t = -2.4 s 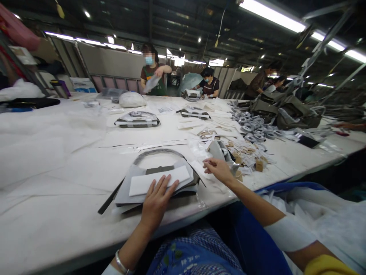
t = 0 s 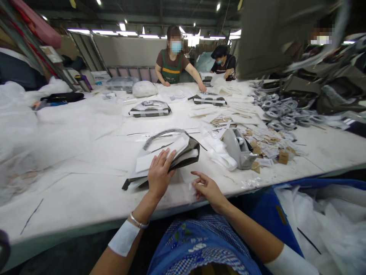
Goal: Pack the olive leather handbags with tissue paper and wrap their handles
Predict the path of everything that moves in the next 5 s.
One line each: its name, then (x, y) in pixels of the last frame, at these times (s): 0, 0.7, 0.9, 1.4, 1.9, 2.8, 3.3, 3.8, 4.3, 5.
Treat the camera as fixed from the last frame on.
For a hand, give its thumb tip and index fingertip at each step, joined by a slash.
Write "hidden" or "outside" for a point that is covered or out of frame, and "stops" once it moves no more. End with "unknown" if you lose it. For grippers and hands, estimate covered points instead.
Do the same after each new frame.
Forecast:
olive handbag covered in tissue and foam: (166, 157) (168, 172) (164, 175) stops
white tissue strip: (191, 186) (197, 206) (197, 206) (197, 206) (190, 183) (180, 149) (189, 174) (194, 180) stops
left hand: (171, 167)/(174, 151) (181, 182)/(189, 173) (182, 186)/(188, 175) (180, 192)/(186, 179) (180, 191)/(185, 179) (179, 192)/(184, 180) (176, 186)/(182, 174) (179, 185)/(188, 172) (185, 186)/(190, 175) (181, 188)/(190, 177)
right hand: (192, 182)/(191, 173) (197, 180)/(189, 167) (198, 183)/(188, 171) (187, 172)/(184, 173) unknown

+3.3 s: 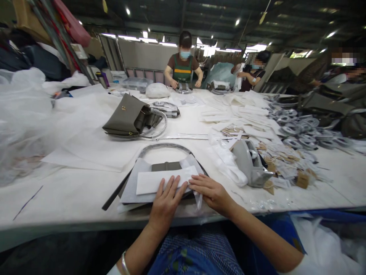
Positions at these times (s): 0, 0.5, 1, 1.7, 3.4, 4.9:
white tissue strip: (194, 183) (199, 191) (198, 191) (199, 192) (200, 182) (200, 182)
left hand: (179, 194)/(187, 183) (182, 194)/(194, 182) (188, 197)/(195, 186) (184, 198)/(195, 187) (184, 192)/(195, 185) (179, 191)/(196, 184)
right hand: (201, 191)/(189, 187) (208, 197)/(196, 192) (184, 171)/(179, 162) (206, 193)/(200, 182) (212, 216)/(207, 208) unknown

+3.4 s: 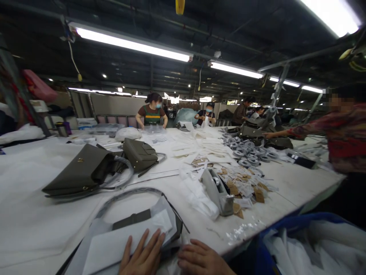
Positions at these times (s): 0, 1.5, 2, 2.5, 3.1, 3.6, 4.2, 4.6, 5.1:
white tissue strip: (169, 229) (169, 229) outside (166, 241) (168, 232) (165, 225) stops
piece of clear tape: hidden hidden hidden hidden hidden hidden hidden (230, 192) (235, 209)

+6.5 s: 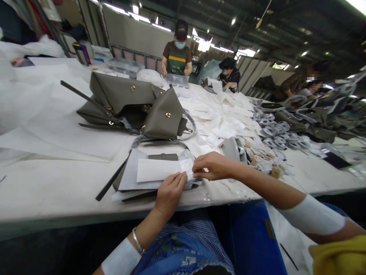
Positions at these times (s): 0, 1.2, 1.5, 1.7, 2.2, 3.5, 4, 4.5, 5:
olive handbag covered in tissue and foam: (162, 170) (162, 170) (162, 170) (162, 170) (164, 171) (173, 160) (172, 158) (171, 154) (172, 152)
white tissue strip: (188, 168) (190, 171) (189, 171) (190, 171) (187, 167) (194, 153) (191, 148) (188, 143) (187, 142)
white tissue strip: hidden hidden hidden hidden hidden hidden hidden (214, 163) (193, 195)
piece of clear tape: (192, 171) (183, 167) hidden hidden hidden hidden hidden hidden hidden
left hand: (184, 183)/(187, 174) (184, 184)/(189, 177) (184, 184)/(190, 178) (185, 184)/(190, 178) (175, 190)/(185, 182) (156, 184)/(159, 169) (155, 180)/(154, 165) (155, 177)/(150, 161) (153, 176)/(150, 160)
right hand: (196, 177)/(196, 177) (181, 167)/(182, 159) (177, 153)/(176, 150) (176, 158)/(174, 155) (183, 188)/(179, 171) (195, 187)/(191, 183) (228, 167)/(227, 168) (218, 165)/(215, 163) (187, 178)/(189, 166)

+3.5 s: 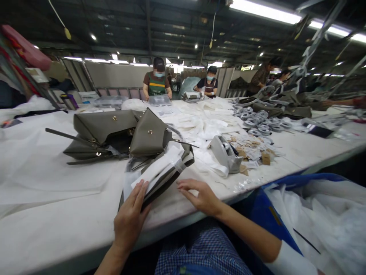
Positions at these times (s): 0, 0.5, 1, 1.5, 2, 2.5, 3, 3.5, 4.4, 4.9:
olive handbag covered in tissue and foam: (160, 172) (158, 170) (155, 167) (156, 164) (158, 162) (172, 175) (177, 182) stops
white tissue strip: (177, 160) (173, 155) (169, 152) (168, 151) (169, 150) (194, 166) hidden hidden (199, 173) (199, 173)
white tissue strip: hidden hidden (199, 164) (190, 203) (171, 201) (171, 211) (153, 168) (160, 163) (167, 209) (166, 190)
left hand: (148, 200)/(146, 184) (145, 197)/(140, 181) (144, 193)/(136, 178) (143, 193)/(136, 178) (144, 189)/(137, 173) (164, 199)/(170, 187) (170, 211)/(179, 200) (170, 210)/(178, 198) (163, 208)/(167, 193) unknown
right hand: (184, 192)/(180, 189) (218, 165)/(218, 166) (203, 165)/(200, 164) (180, 186)/(181, 175) (161, 191)/(158, 179) (173, 214)/(168, 212) (150, 171)/(158, 170) (154, 176)/(152, 176) (173, 220)/(165, 219) (160, 178)/(162, 179)

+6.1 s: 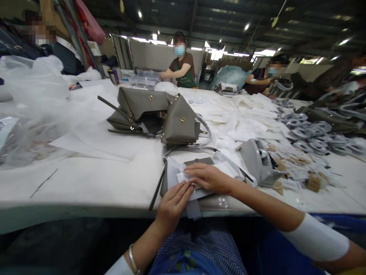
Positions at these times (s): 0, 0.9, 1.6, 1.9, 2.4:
white tissue strip: (188, 183) (196, 209) (197, 208) (195, 206) (207, 236)
right hand: (191, 182)/(184, 175) (203, 211)/(197, 210) (209, 216)/(202, 215) (209, 218)/(198, 213) (210, 226)/(199, 225)

